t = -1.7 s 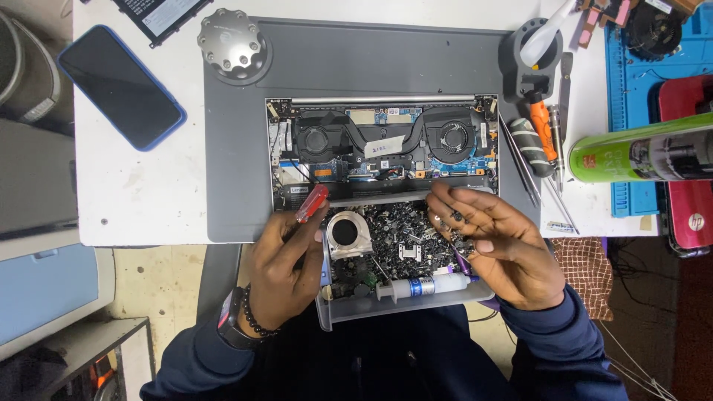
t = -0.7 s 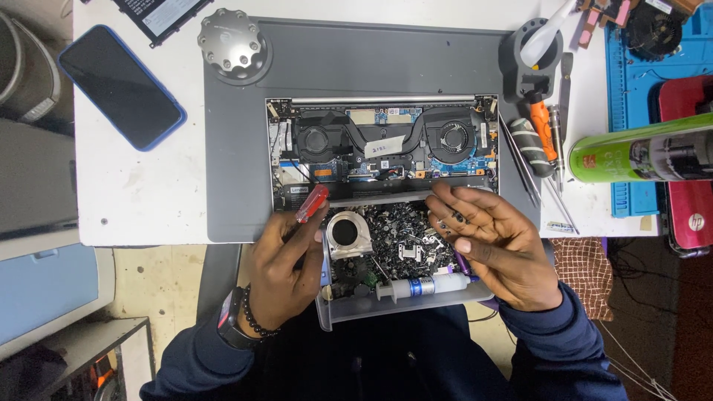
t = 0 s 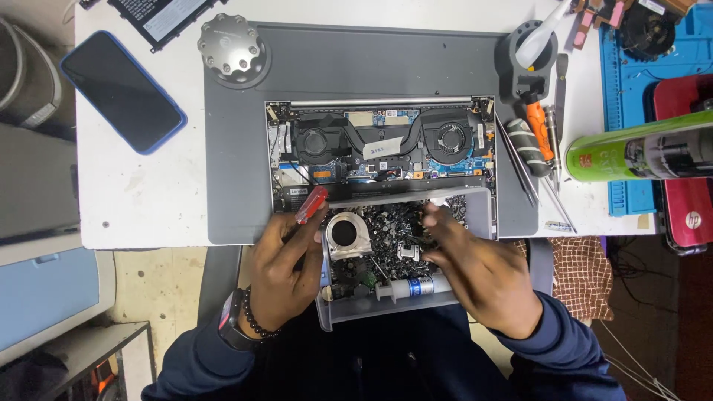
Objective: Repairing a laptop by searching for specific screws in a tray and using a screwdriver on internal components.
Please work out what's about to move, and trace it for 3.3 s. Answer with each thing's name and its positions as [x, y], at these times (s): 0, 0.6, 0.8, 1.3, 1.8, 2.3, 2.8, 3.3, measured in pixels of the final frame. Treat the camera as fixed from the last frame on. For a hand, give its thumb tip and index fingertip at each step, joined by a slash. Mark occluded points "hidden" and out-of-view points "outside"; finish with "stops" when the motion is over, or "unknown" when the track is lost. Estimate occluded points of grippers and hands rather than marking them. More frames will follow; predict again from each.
small silver metal bracket: [409, 252] [409, 248] [409, 247] [410, 244] [400, 240] stops
right hand: [426, 258]/[432, 221] [396, 267]/[382, 259] [394, 265]/[383, 262] [429, 255]/[422, 251] [448, 246]/[445, 243] [411, 235]/[399, 226] [423, 235]/[408, 229] [421, 245]/[409, 230]

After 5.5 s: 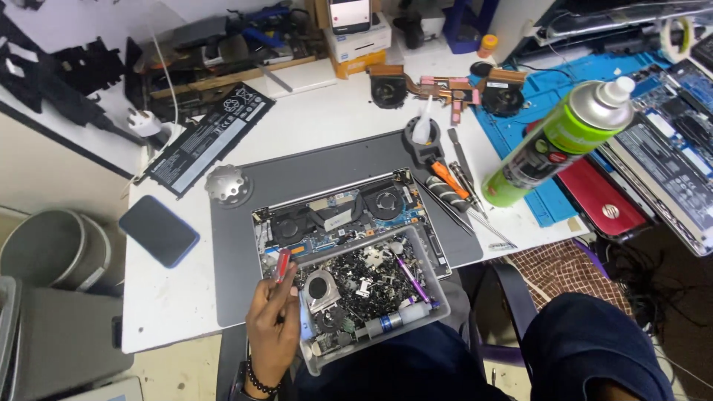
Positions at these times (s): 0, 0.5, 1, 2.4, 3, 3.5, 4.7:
long red-handled screwdriver: [282, 266] [283, 266] [283, 267] [285, 271] [357, 301] [358, 308] [366, 246]
small silver metal bracket: [364, 287] [364, 287] [364, 287] [364, 287] [364, 287] [364, 287] [373, 260]
left hand: [291, 296]/[291, 267] [294, 295]/[293, 268] [294, 295]/[294, 268] [290, 299]/[292, 271] [379, 365]/[355, 304] [374, 333]/[369, 310] [362, 281]/[368, 268]

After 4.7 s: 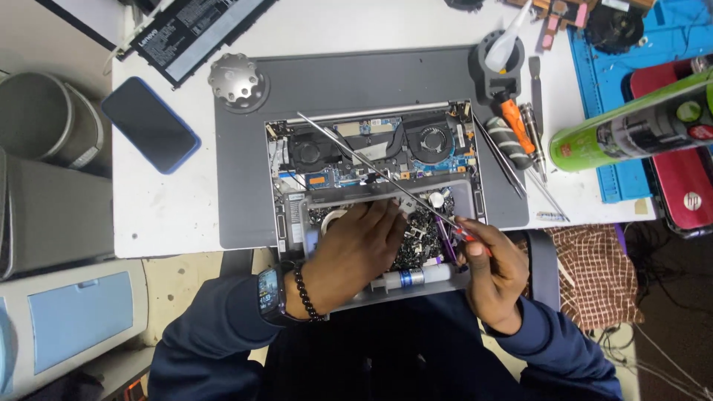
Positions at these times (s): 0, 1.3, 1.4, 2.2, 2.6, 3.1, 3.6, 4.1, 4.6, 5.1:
left hand: [392, 231]/[403, 217] [379, 247]/[388, 240] [381, 244]/[389, 238] [412, 262]/[414, 262] [411, 265]/[410, 263] [399, 261]/[397, 261] [415, 275]/[395, 264] [395, 267]/[407, 252] [400, 266]/[408, 256] [395, 277]/[417, 253]

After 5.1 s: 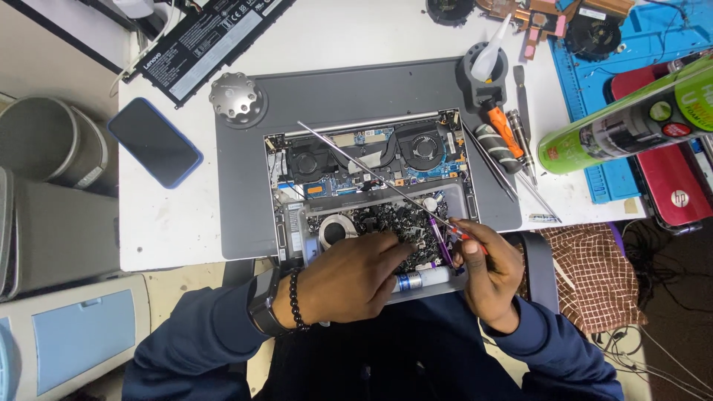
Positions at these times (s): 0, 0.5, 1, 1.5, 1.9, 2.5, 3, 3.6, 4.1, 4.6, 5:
left hand: [393, 278]/[413, 253] [405, 277]/[418, 269] [418, 276]/[410, 268] [389, 264]/[416, 255] [369, 274]/[409, 267] [411, 267]/[400, 260] [410, 276]/[396, 266] [386, 264]/[406, 254] [410, 271]/[395, 270] [416, 288]/[396, 272] [385, 272]/[416, 246]

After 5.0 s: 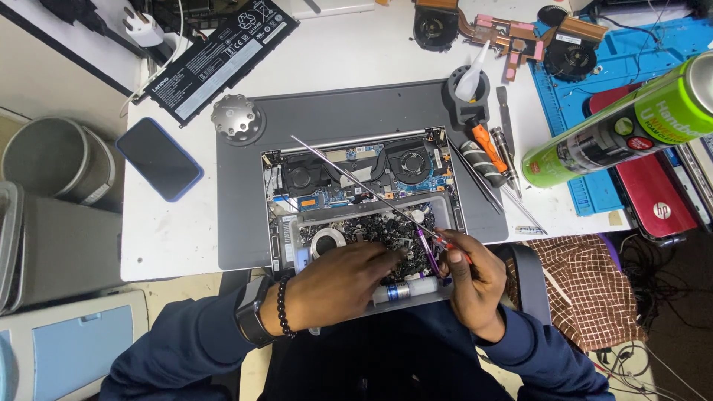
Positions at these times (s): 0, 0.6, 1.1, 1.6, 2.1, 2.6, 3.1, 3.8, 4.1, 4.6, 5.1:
left hand: [374, 282]/[404, 256] [405, 292]/[391, 280] [401, 296]/[375, 289] [368, 281]/[402, 264] [393, 284]/[394, 274] [402, 276]/[392, 270] [404, 289]/[395, 282] [373, 270]/[400, 264] [379, 270]/[397, 266] [395, 267]/[389, 266] [391, 267]/[380, 263]

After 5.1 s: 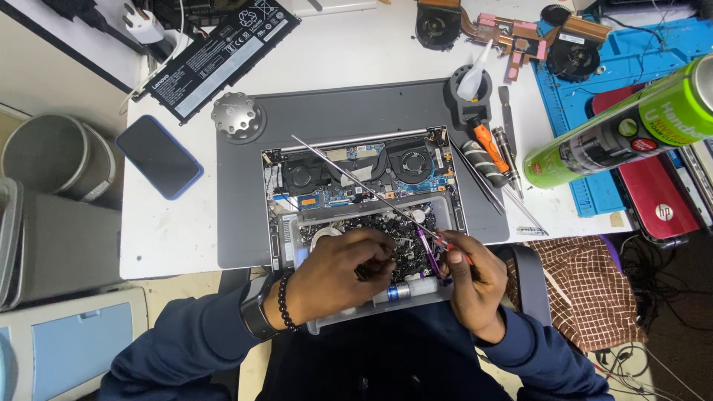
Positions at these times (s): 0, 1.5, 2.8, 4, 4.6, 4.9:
left hand: [391, 267]/[380, 263] [391, 268]/[388, 264] [398, 257]/[392, 253] [392, 260]/[396, 246] [397, 264]/[400, 258] [398, 280]/[398, 264]

